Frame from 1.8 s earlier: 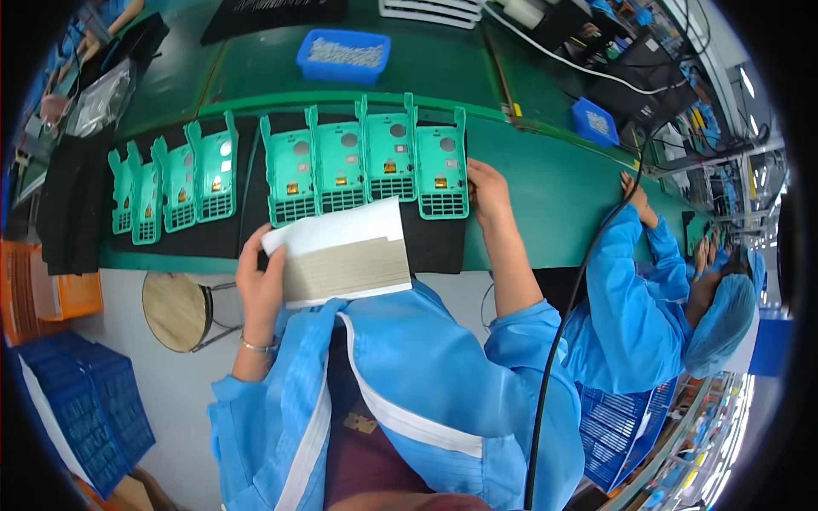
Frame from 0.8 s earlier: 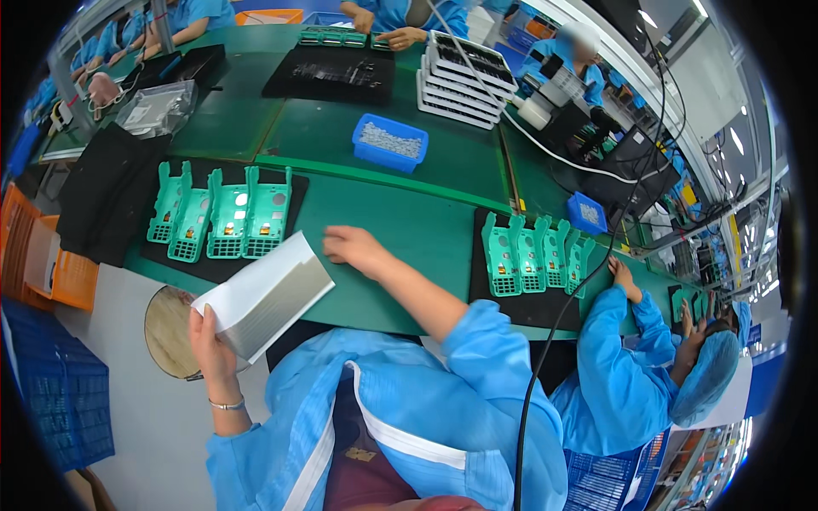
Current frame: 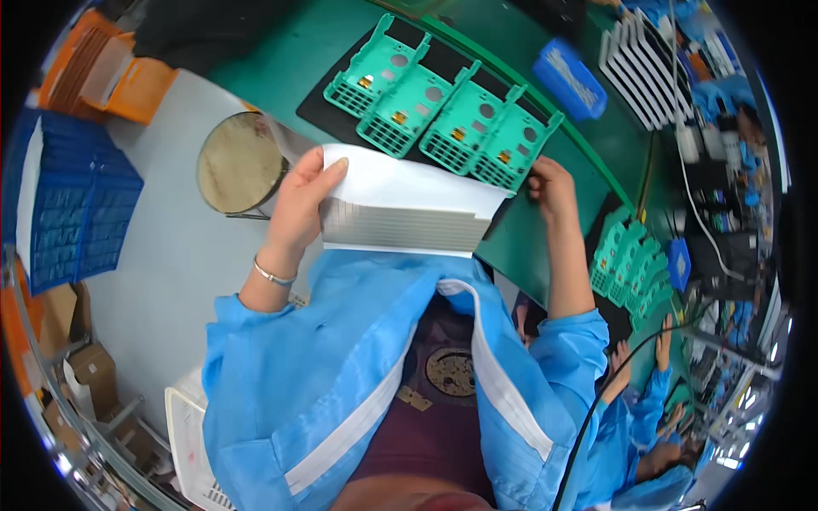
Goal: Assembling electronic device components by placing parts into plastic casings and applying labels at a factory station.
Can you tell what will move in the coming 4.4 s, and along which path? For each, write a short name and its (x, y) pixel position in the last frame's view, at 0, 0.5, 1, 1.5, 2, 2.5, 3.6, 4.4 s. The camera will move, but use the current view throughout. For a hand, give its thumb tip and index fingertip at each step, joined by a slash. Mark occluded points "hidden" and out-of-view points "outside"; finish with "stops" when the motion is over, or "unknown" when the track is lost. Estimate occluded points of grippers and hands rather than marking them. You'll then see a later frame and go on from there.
white sheet of grey adhesive labels: (409, 202) (385, 138) (394, 156) (402, 159) (403, 162) (400, 164) (400, 161) hidden
black mat with four green casings: (435, 118) (461, 132) stops
left hand: (340, 165)/(351, 155) (356, 88)/(362, 85) (414, 188)/(429, 169) (415, 191)/(429, 175) (413, 194)/(429, 178) (411, 194)/(426, 178) (416, 199)/(435, 181) unknown
right hand: (533, 160)/(530, 154) (452, 170)/(452, 161) (458, 174)/(459, 172) (545, 172)/(549, 171) (550, 175)/(552, 171) (550, 174)/(551, 173) (456, 186)/(458, 185) (515, 151)/(516, 151)

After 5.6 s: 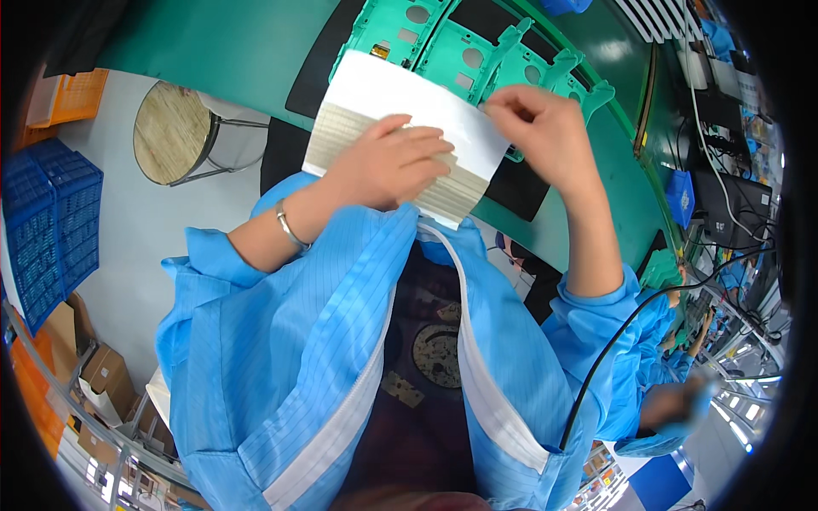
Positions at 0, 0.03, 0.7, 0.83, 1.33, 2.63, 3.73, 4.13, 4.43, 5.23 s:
white sheet of grey adhesive labels: (406, 137) (409, 140) (412, 132) (412, 131) (407, 133) (407, 131) (405, 129) (403, 131) (412, 129) (344, 61)
left hand: (427, 177)/(443, 163) (425, 181)/(440, 171) (423, 173)/(437, 168) (424, 173)/(436, 167) (419, 168)/(436, 155) (423, 156)/(437, 145) (427, 158)/(437, 145) (424, 157)/(438, 146) (401, 147)/(421, 119) (237, 78)/(236, 56)
right hand: (495, 111)/(494, 112) (499, 101)/(498, 104) (475, 79)/(481, 81) (475, 77)/(481, 76) (501, 95)/(500, 87) (424, 35)/(431, 38) (427, 29)/(433, 34) (426, 31)/(432, 33) (445, 38)/(448, 26) (503, 71)/(491, 53)

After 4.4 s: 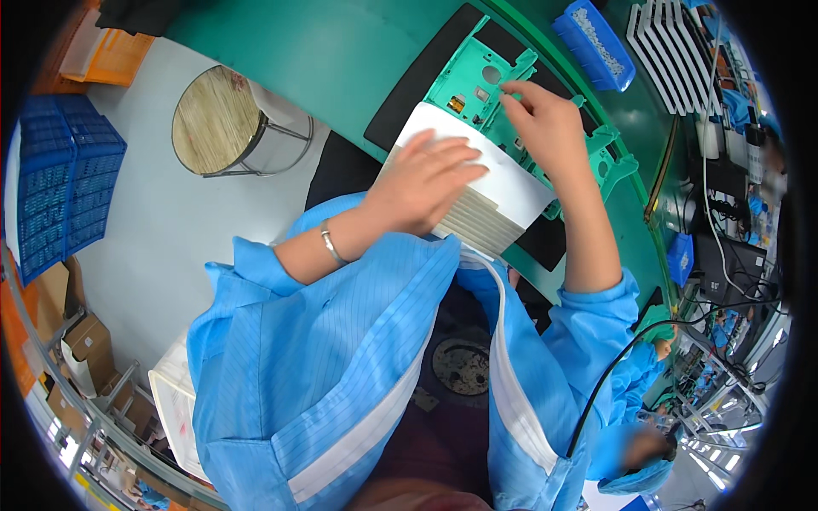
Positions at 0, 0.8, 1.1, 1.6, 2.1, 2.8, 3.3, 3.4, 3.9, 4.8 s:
white sheet of grey adhesive labels: (465, 176) (422, 105) outside (518, 0) outside outside outside outside hidden hidden
blue bin of small white parts: (593, 46) (593, 46) (589, 47) (579, 51) (596, 74) stops
handful of small white parts: hidden hidden hidden hidden hidden hidden (502, 117) (497, 130) (513, 172) (477, 178)
left hand: (454, 191)/(479, 170) (323, 96)/(324, 74) outside outside (603, 27)/(602, 19) (554, 60)/(561, 60) (497, 88)/(519, 100) (496, 94)/(525, 109) (521, 130)/(543, 148) (504, 150)/(519, 150)
right hand: (505, 101)/(508, 88) (553, 141)/(544, 123) (614, 63)/(613, 53) (586, 53)/(589, 44) (616, 56)/(609, 53) (612, 130)/(611, 108) (582, 199)/(584, 190) (579, 194)/(587, 184) (535, 177)/(539, 170) (562, 148)/(560, 157)

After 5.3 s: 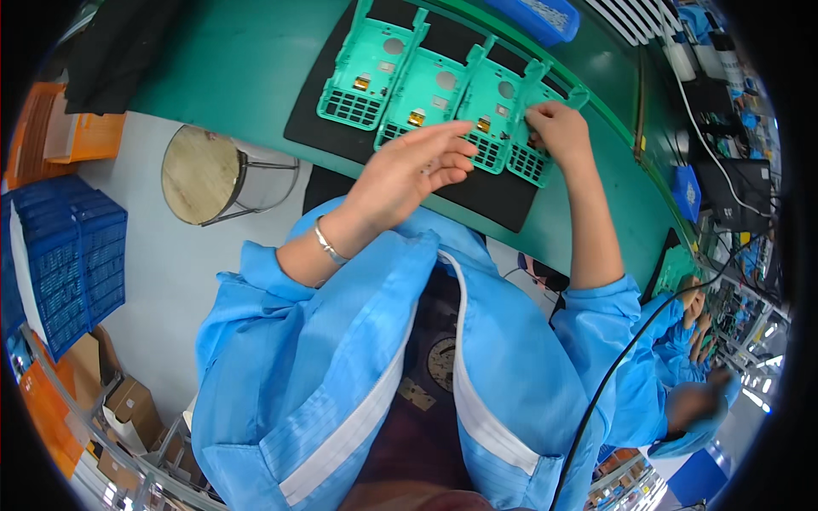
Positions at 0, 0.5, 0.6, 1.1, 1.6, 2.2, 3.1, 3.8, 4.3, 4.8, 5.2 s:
handful of small white parts: (431, 167) (427, 143) (430, 144) (435, 147) (428, 150) (420, 155) (363, 145) (360, 140) (358, 137) (331, 136) (317, 129)
left hand: (442, 133)/(467, 127) (417, 102)/(454, 107) (419, 103)/(456, 109) (424, 103)/(466, 109) (442, 121)/(461, 117) (431, 121)/(453, 113) (376, 105)/(391, 99) (373, 107)/(386, 102) (357, 102)/(377, 87) (323, 98)/(348, 87) (308, 94)/(329, 80)
right hand: (529, 114)/(531, 117) (511, 138)/(510, 126) (479, 146)/(478, 135) (461, 142)/(460, 136) (470, 136)/(469, 131) (491, 104)/(491, 113) (484, 101)/(482, 97) (423, 115)/(419, 102) (421, 93)/(425, 95) (418, 90)/(423, 91) (422, 86)/(426, 89)

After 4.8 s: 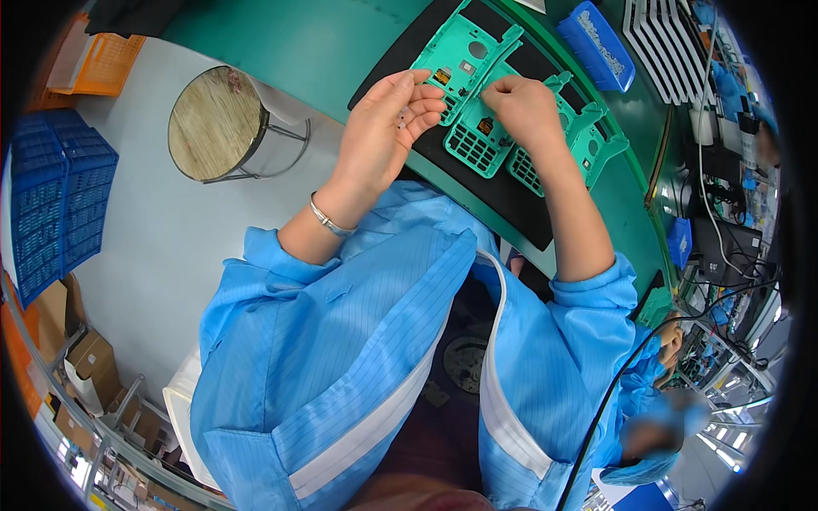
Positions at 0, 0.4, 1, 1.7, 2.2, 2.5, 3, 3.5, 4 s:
handful of small white parts: (401, 119) (387, 107) (391, 97) (395, 84) (414, 101) (389, 91) (383, 99) (381, 92) (378, 85)
left hand: (407, 78)/(430, 75) (390, 70)/(411, 62) (380, 47)/(392, 34) (384, 45)/(417, 45) (404, 55)/(443, 57) (385, 57)/(411, 50) (380, 64)/(398, 54) unknown
right hand: (487, 97)/(487, 99) (491, 95)/(491, 98) (489, 95)/(491, 100) (496, 118)/(486, 95) (430, 76)/(436, 72) (455, 52)/(452, 54) (450, 49)/(447, 55) (445, 44)/(449, 53) (447, 70)/(442, 54)

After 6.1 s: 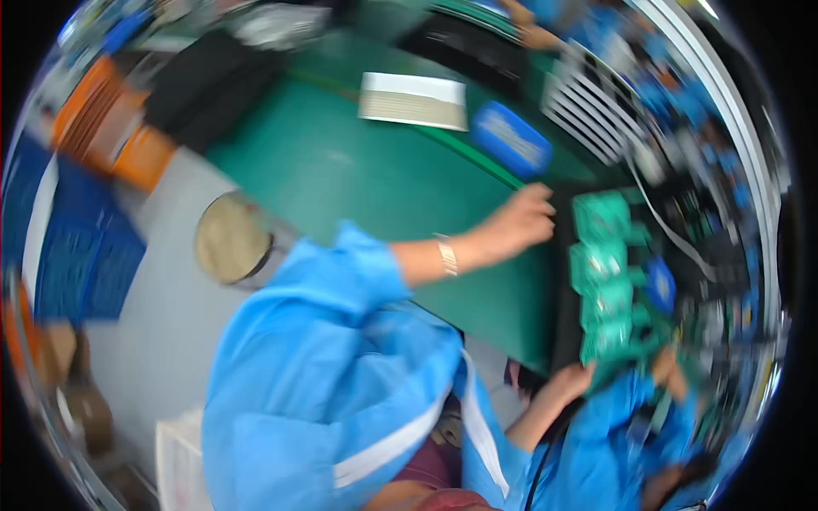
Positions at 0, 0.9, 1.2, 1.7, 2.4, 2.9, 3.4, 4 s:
black mat with four green casings: (601, 278) (577, 272) stops
black foam mat: hidden (204, 70) (207, 69) (284, 117) (320, 158) (327, 153) (307, 144) (307, 144)
black foam mat: hidden hidden hidden (350, 158) (469, 261) (451, 241) (431, 234) (431, 234)
left hand: (547, 235)/(550, 196) (202, 95)/(196, 79) (232, 101)/(226, 101) (278, 226)/(321, 203) (337, 220)/(366, 201) (313, 200)/(329, 170) (373, 295)/(395, 266) (369, 252)/(385, 235)
right hand: (588, 370)/(592, 363) (446, 273)/(439, 267) (372, 215)/(373, 198) (365, 160)/(361, 163) (559, 300)/(555, 288) (509, 240)/(513, 224) (413, 120)/(414, 103) (404, 190)/(397, 167)

